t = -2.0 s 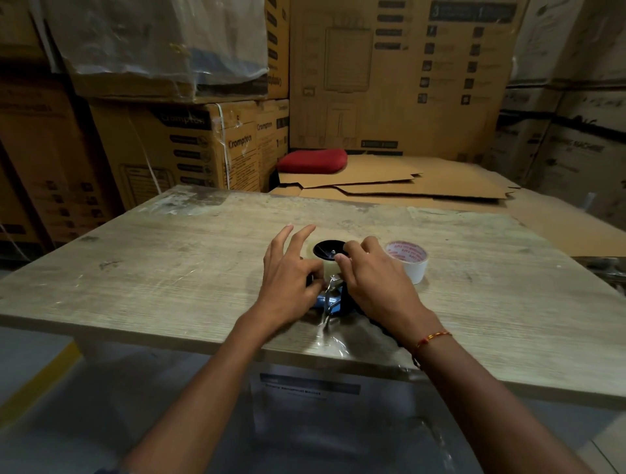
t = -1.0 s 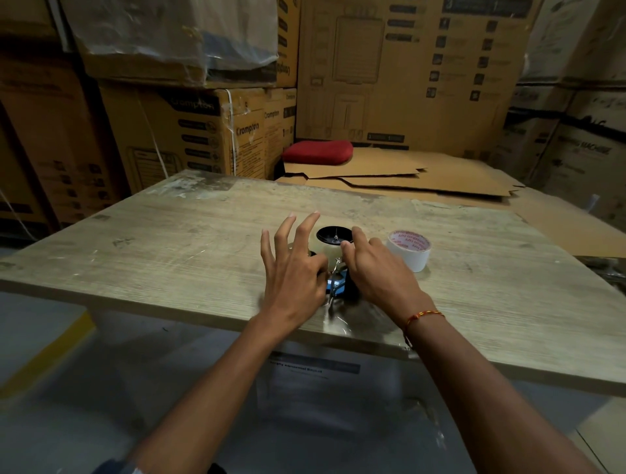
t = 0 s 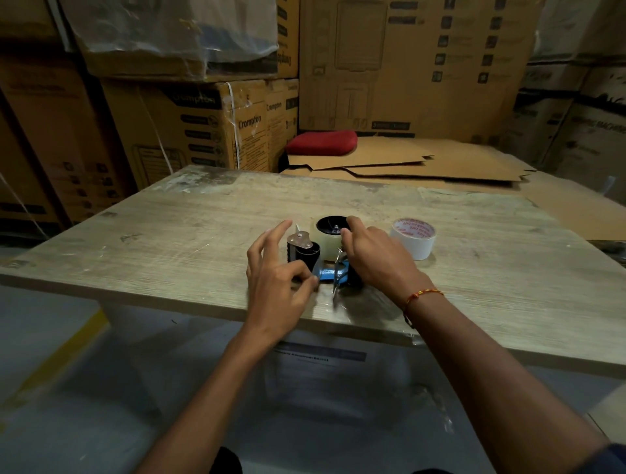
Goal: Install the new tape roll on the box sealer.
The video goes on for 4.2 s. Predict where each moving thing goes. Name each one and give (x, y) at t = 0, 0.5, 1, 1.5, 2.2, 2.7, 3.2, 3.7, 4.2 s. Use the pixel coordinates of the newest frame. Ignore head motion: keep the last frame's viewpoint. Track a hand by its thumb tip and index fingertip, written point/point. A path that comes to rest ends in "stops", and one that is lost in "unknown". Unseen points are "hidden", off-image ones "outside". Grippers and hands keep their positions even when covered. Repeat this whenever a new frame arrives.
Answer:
left hand: (320, 280)/(313, 284) (294, 284)/(289, 292) (308, 285)/(306, 290) (286, 275)/(275, 266) (295, 272)/(297, 269) (293, 282)/(279, 280) (288, 270)/(286, 271) (290, 278)/(286, 278) (280, 280)/(276, 283)

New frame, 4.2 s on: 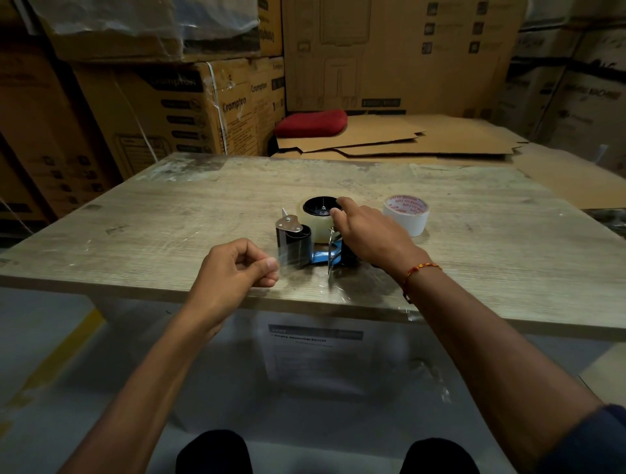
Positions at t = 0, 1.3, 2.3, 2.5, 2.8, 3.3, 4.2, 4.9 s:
left hand: (272, 264)/(268, 267) (251, 265)/(257, 264) (260, 235)/(268, 232) (264, 234)/(271, 231) (266, 231)/(276, 230) (272, 236)/(278, 235) (270, 234)/(278, 235) (265, 232)/(273, 231)
right hand: (333, 207)/(337, 199) (333, 207)/(335, 198) (333, 208)/(335, 199) (333, 208)/(334, 199) (333, 209)/(335, 203) (332, 205)/(332, 211) (330, 243)/(325, 234) (323, 238)/(331, 208)

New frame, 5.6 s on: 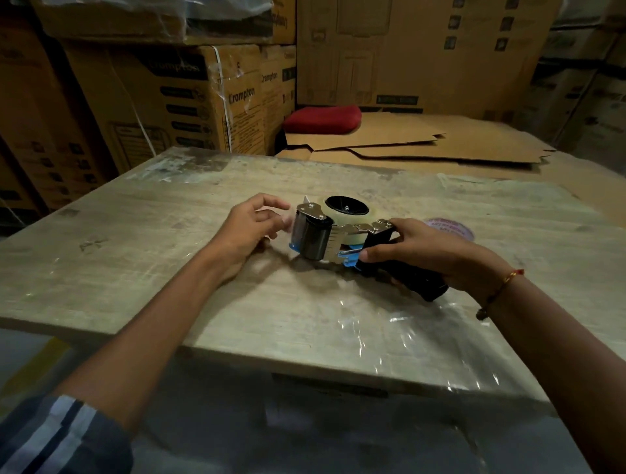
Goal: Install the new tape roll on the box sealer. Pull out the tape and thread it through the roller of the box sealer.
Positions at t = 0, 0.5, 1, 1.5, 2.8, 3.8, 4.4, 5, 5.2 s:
blue and black tape dispenser gun: (350, 246) (338, 180) (384, 137) (386, 100) (490, 156) (483, 424) (440, 439) (430, 446) (428, 440)
clear packing tape roll: (345, 213) (331, 155) (381, 110) (384, 52) (520, 86) (513, 374) (481, 417) (470, 426) (468, 422)
left hand: (290, 221)/(289, 210) (269, 153)/(276, 155) (317, 91)/(322, 106) (303, 42)/(296, 89) (361, 197)/(350, 271) (420, 308)/(428, 307) (421, 315)/(423, 318) (398, 313)/(404, 298) (404, 339)/(427, 315)
right hand: (360, 254)/(367, 243) (345, 186)/(346, 191) (391, 142)/(394, 156) (390, 117)/(408, 95) (468, 190)/(481, 206) outside outside/(453, 469) outside outside

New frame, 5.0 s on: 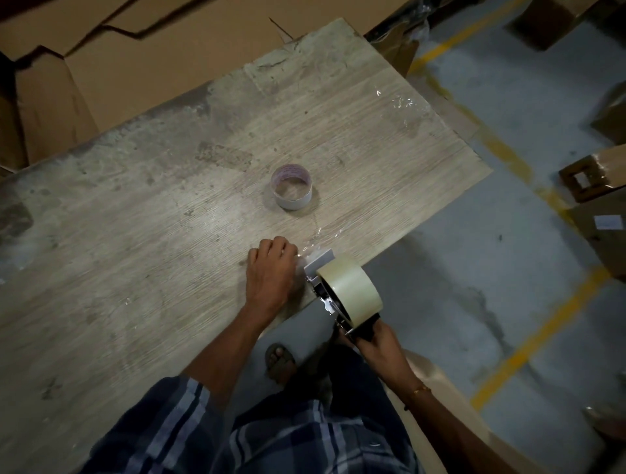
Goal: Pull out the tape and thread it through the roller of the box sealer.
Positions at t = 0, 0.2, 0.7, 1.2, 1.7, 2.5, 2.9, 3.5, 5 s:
blue and black tape dispenser gun: (337, 311) (336, 309) (339, 307) (343, 304) (359, 321) (367, 326) (366, 331) (370, 320) (249, 210)
clear packing tape roll: (348, 290) (347, 289) (345, 285) (337, 267) (361, 285) (364, 286) (371, 285) (382, 270) (210, 189)
left hand: (294, 264)/(291, 254) (305, 282)/(308, 254) (308, 288)/(313, 256) (317, 311)/(311, 265) (310, 309)/(323, 263) (307, 300)/(332, 272) (310, 303)/(332, 272) (341, 285)/(339, 280) (200, 215)/(206, 230)
right hand: (351, 336)/(347, 322) (350, 337)/(346, 319) (348, 332)/(347, 320) (351, 332)/(359, 331) (369, 355)/(376, 350) (371, 351)/(377, 351) (366, 362)/(370, 363) (371, 345)/(376, 359) (269, 207)/(254, 171)

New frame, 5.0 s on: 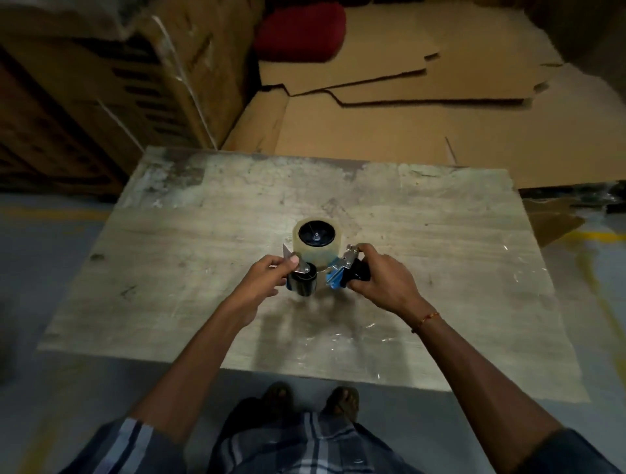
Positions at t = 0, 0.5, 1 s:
blue and black tape dispenser gun: (331, 273) (310, 244) (312, 242)
clear packing tape roll: (316, 240) (286, 216) (291, 216)
left hand: (296, 255)/(292, 265) (284, 255)/(270, 248) (291, 252)/(276, 244)
right hand: (347, 281)/(355, 248) (329, 246)/(326, 218) (330, 247)/(328, 221)

